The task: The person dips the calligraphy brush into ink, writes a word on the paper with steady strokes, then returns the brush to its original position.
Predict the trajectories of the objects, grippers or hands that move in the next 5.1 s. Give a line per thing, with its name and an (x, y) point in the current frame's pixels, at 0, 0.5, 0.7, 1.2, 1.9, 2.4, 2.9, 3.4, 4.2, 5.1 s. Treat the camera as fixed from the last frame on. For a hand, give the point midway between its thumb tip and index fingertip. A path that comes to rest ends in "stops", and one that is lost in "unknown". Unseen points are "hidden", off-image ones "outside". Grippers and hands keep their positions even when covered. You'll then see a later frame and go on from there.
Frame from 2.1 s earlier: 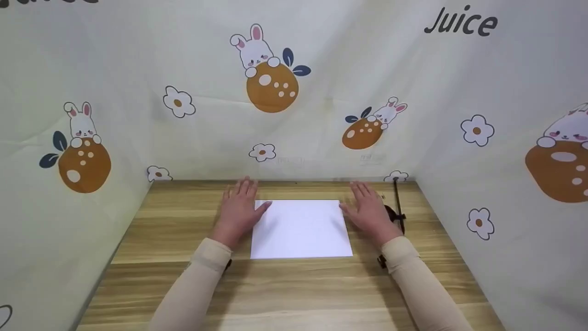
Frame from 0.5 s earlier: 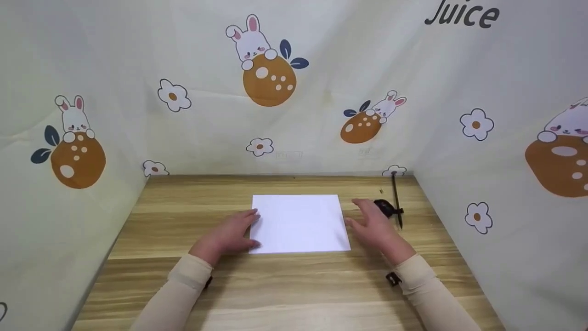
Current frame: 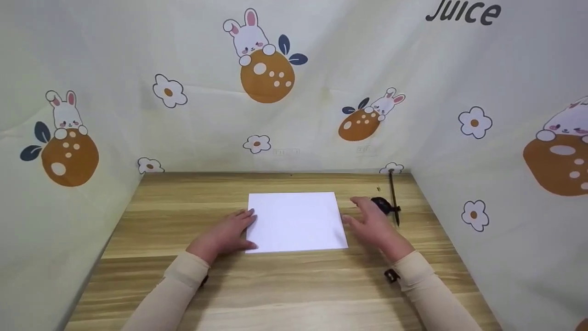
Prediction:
dark calligraphy brush: (394, 198) (394, 198) (394, 198) (395, 198) (398, 194) (404, 177) (407, 178) (408, 177) (412, 175) (413, 178)
right hand: (344, 210) (382, 190) (391, 190) (392, 199) (393, 197) (397, 178) (398, 183) (399, 182) (405, 177) (406, 181)

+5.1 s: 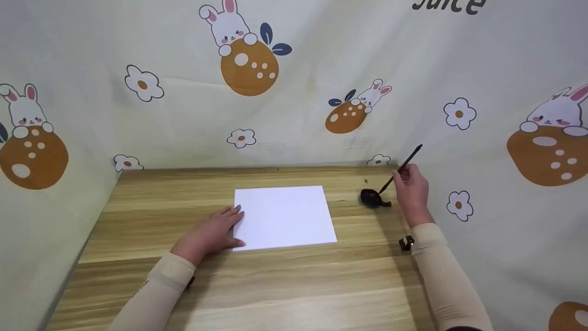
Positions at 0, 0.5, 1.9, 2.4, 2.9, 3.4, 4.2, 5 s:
dark calligraphy brush: (400, 170) (400, 166) (285, 177) (267, 180) (260, 183) (256, 189) (254, 193) (252, 202)
right hand: (393, 173) (392, 171) (276, 183) (258, 186) (252, 189) (249, 195) (247, 203) (245, 211)

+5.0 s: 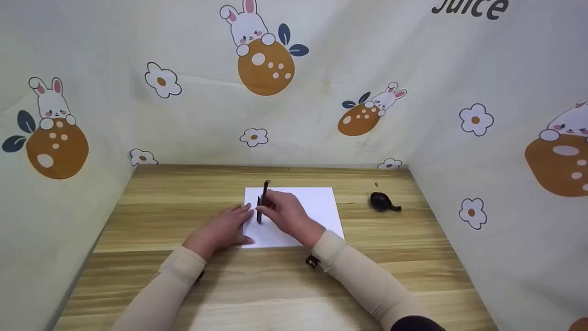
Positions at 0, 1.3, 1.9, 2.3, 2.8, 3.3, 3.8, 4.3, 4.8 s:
dark calligraphy brush: (263, 200) (274, 185) (273, 179) (272, 180) (274, 184) (277, 188) (278, 194) stops
right hand: (255, 209) (264, 192) (265, 185) (263, 185) (265, 190) (268, 196) (269, 204) stops

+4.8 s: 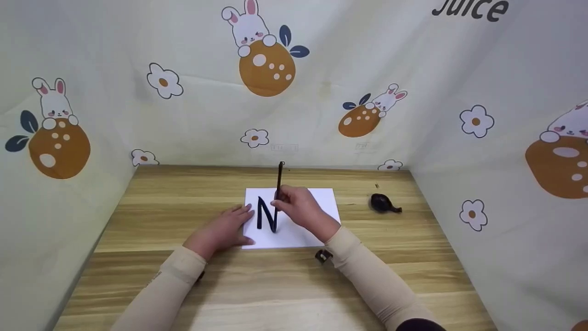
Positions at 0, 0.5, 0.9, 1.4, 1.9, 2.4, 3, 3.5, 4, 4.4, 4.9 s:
dark calligraphy brush: (277, 196) (278, 190) (277, 186) (277, 180) (278, 175) (277, 176) (283, 171) (286, 174) (286, 177) stops
right hand: (269, 205) (270, 200) (268, 194) (270, 187) (270, 183) (270, 182) (276, 176) (277, 180) (278, 182) stops

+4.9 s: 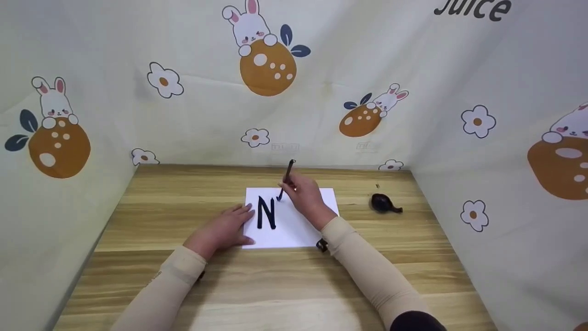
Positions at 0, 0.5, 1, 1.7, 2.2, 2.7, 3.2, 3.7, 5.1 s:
dark calligraphy brush: (286, 180) (287, 183) (288, 188) (288, 194) (289, 196) (290, 197) (293, 190) (294, 186) (297, 175)
right hand: (278, 186) (280, 191) (280, 198) (282, 204) (282, 207) (283, 207) (285, 200) (286, 195) (290, 182)

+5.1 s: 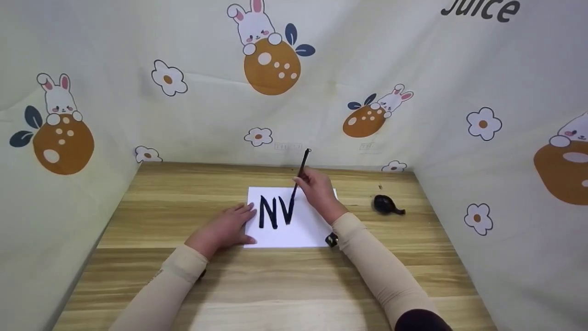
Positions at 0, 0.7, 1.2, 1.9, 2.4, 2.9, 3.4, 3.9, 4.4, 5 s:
dark calligraphy brush: (300, 175) (301, 173) (301, 172) (308, 170) (310, 175) (307, 179) (305, 182) (304, 183) (305, 185) (304, 189)
right hand: (292, 182) (293, 180) (294, 180) (300, 175) (302, 180) (300, 183) (298, 187) (296, 191) (296, 193) (295, 199)

